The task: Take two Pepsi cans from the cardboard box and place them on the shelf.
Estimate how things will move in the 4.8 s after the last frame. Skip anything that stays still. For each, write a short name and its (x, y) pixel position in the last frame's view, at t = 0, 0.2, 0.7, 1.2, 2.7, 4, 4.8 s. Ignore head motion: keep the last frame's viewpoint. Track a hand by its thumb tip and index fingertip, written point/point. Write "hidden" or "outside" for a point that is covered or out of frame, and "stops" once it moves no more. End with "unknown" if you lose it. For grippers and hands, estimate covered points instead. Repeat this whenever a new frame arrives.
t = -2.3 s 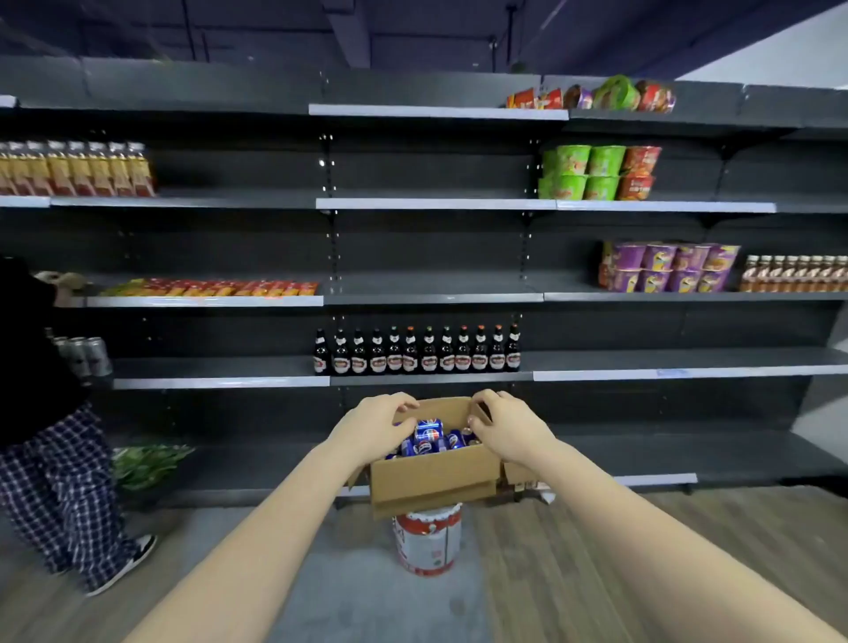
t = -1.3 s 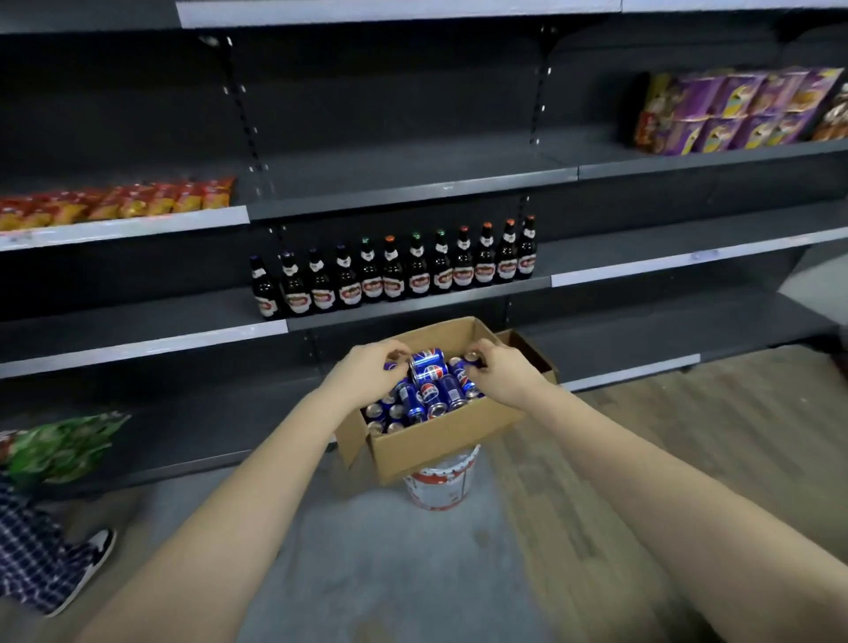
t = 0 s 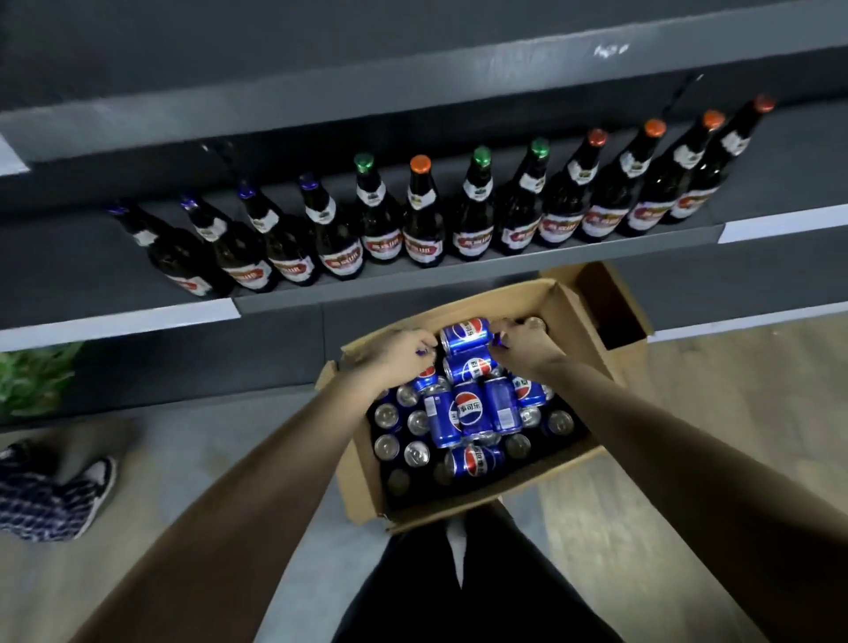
blue Pepsi can: (425, 377) (425, 377) (425, 377) (417, 354) (372, 276) outside outside
blue Pepsi can: (470, 366) (470, 366) (470, 366) (464, 366) (453, 264) outside outside
left hand: (434, 354)/(435, 344) (458, 371)/(455, 363) (460, 369)/(447, 339) (433, 361)/(400, 344) (391, 280)/(334, 237) outside outside
right hand: (496, 345)/(495, 339) (488, 354)/(488, 332) (487, 375)/(476, 342) (484, 375)/(467, 344) (456, 287)/(429, 210) outside outside

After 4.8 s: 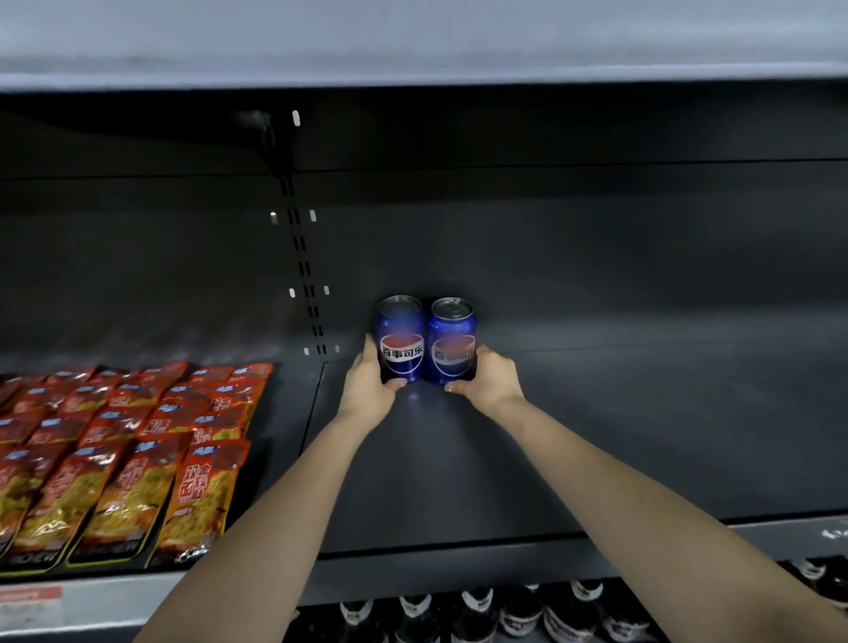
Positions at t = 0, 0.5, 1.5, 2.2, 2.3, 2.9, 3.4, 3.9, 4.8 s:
left hand: (403, 381)/(373, 330) (413, 391)/(361, 338) outside outside outside outside outside outside (685, 641)/(609, 528)
right hand: (446, 387)/(466, 361) (455, 388)/(493, 340) outside outside outside outside outside outside outside/(727, 479)

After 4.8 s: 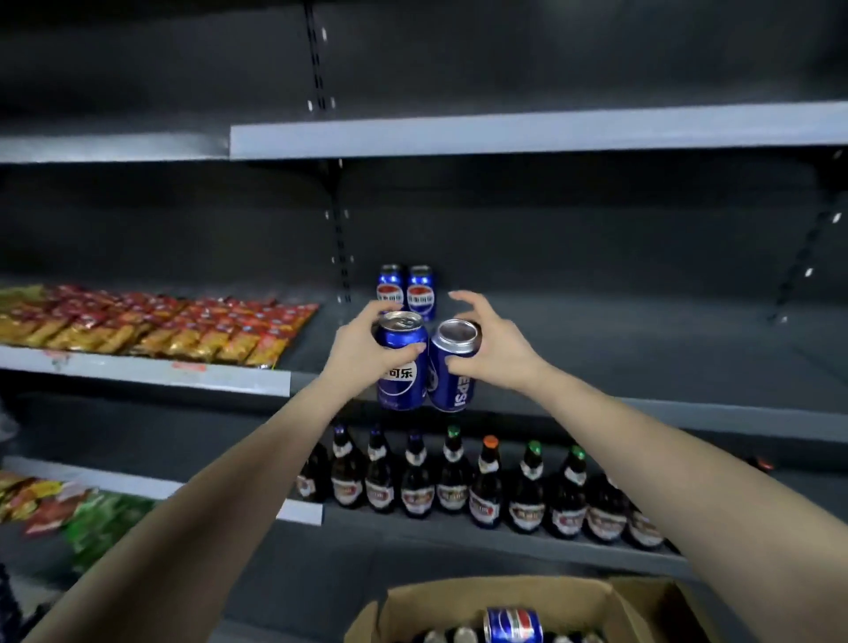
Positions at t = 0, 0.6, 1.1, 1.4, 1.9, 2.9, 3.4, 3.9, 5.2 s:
blue Pepsi can: (400, 361) (421, 320) (426, 323) (426, 324) (427, 323) (453, 299) (451, 292) (450, 285) (450, 285)
blue Pepsi can: (453, 365) (456, 323) (462, 329) (461, 326) (481, 317) (484, 301) (482, 292) stops
left hand: (420, 350)/(403, 312) (439, 315)/(427, 287) (429, 353)/(414, 329) (431, 354)/(413, 329) (431, 354)/(414, 330) (457, 326)/(442, 319) (450, 317)/(436, 317) (453, 335)/(446, 315) outside/(508, 613)
right hand: (447, 365)/(449, 298) (457, 323)/(461, 271) (441, 362)/(475, 327) (442, 357)/(471, 332) (475, 310)/(496, 297) (468, 328)/(497, 313) (466, 318)/(496, 303) (473, 337)/(484, 321) outside

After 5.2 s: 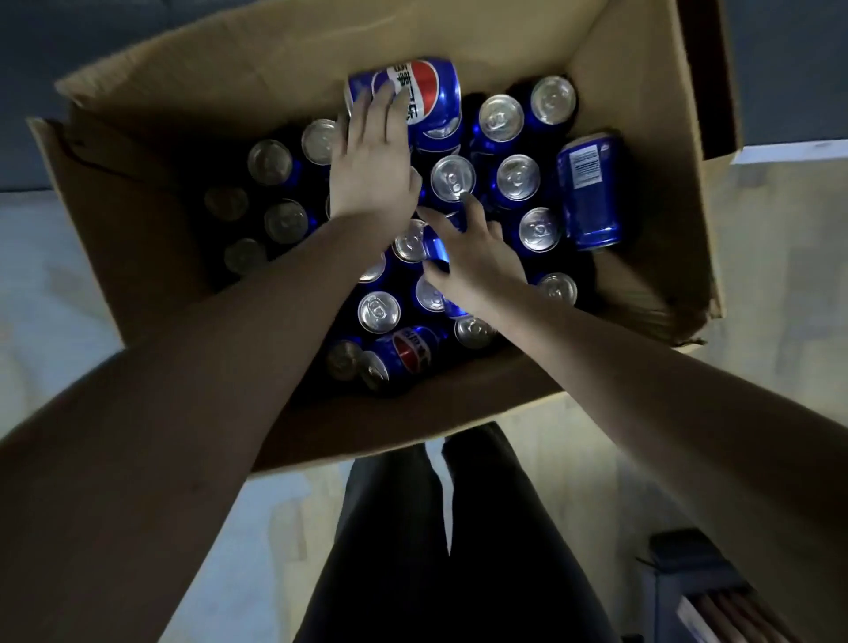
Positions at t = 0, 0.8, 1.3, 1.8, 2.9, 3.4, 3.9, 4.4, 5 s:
blue Pepsi can: (404, 97) (423, 123) (367, 205) (391, 233) hidden hidden hidden hidden hidden
blue Pepsi can: (450, 265) (444, 219) (447, 275) (449, 259) hidden hidden hidden hidden hidden
left hand: (401, 161)/(394, 84) (439, 166)/(394, 87) (409, 232)/(349, 162) (404, 259)/(394, 188) unknown
right hand: (425, 260)/(423, 203) (417, 244)/(469, 151) (429, 304)/(432, 223) (426, 287)/(463, 212) unknown

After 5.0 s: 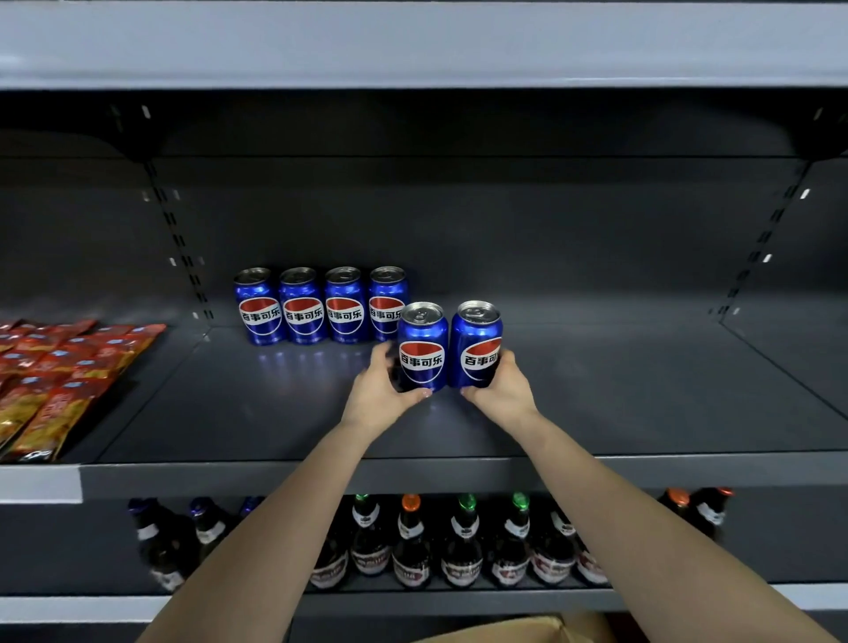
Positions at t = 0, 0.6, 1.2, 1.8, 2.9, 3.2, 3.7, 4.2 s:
blue Pepsi can: (421, 347) (431, 318) (430, 301) stops
blue Pepsi can: (476, 346) (478, 322) (472, 302) stops
left hand: (429, 391)/(393, 341) (429, 355)/(411, 352) (433, 339)/(408, 334) (431, 366)/(413, 368) outside outside outside outside
right hand: (459, 387)/(490, 352) (459, 361)/(493, 342) (459, 338)/(487, 326) (457, 380)/(469, 361) outside outside outside outside

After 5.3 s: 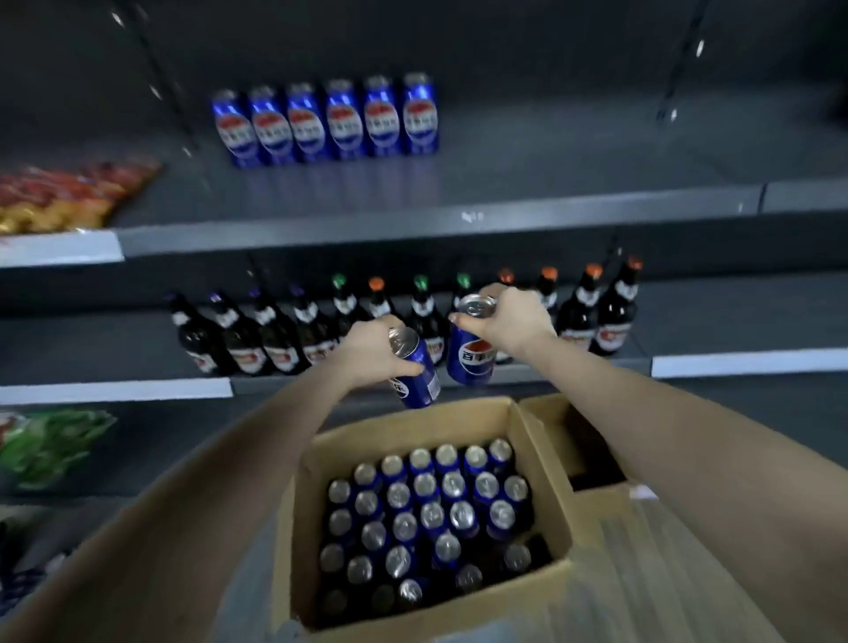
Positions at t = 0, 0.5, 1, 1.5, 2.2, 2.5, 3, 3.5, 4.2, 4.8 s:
blue Pepsi can: (412, 367) (366, 112) (399, 135) (408, 140) (456, 111) (458, 104) (456, 106) (456, 106) hidden hidden
blue Pepsi can: (472, 341) (438, 124) (449, 140) (456, 144) (495, 114) (496, 110) (495, 105) (495, 105) hidden hidden
left hand: (419, 370)/(406, 342) (382, 93)/(365, 61) (428, 119)/(401, 88) (415, 185)/(404, 161) (458, 145)/(440, 151) (461, 141)/(443, 146) (442, 135)/(430, 149) (404, 164)/(406, 173) (394, 446)/(395, 450) (411, 541)/(409, 505)
right hand: (450, 317)/(473, 308) (405, 68)/(451, 75) (424, 102)/(459, 111) (442, 182)/(477, 164) (483, 149)/(511, 136) (483, 144)/(510, 132) (475, 139)/(496, 127) (432, 183)/(440, 169) (443, 431)/(447, 416) (444, 540)/(439, 516)

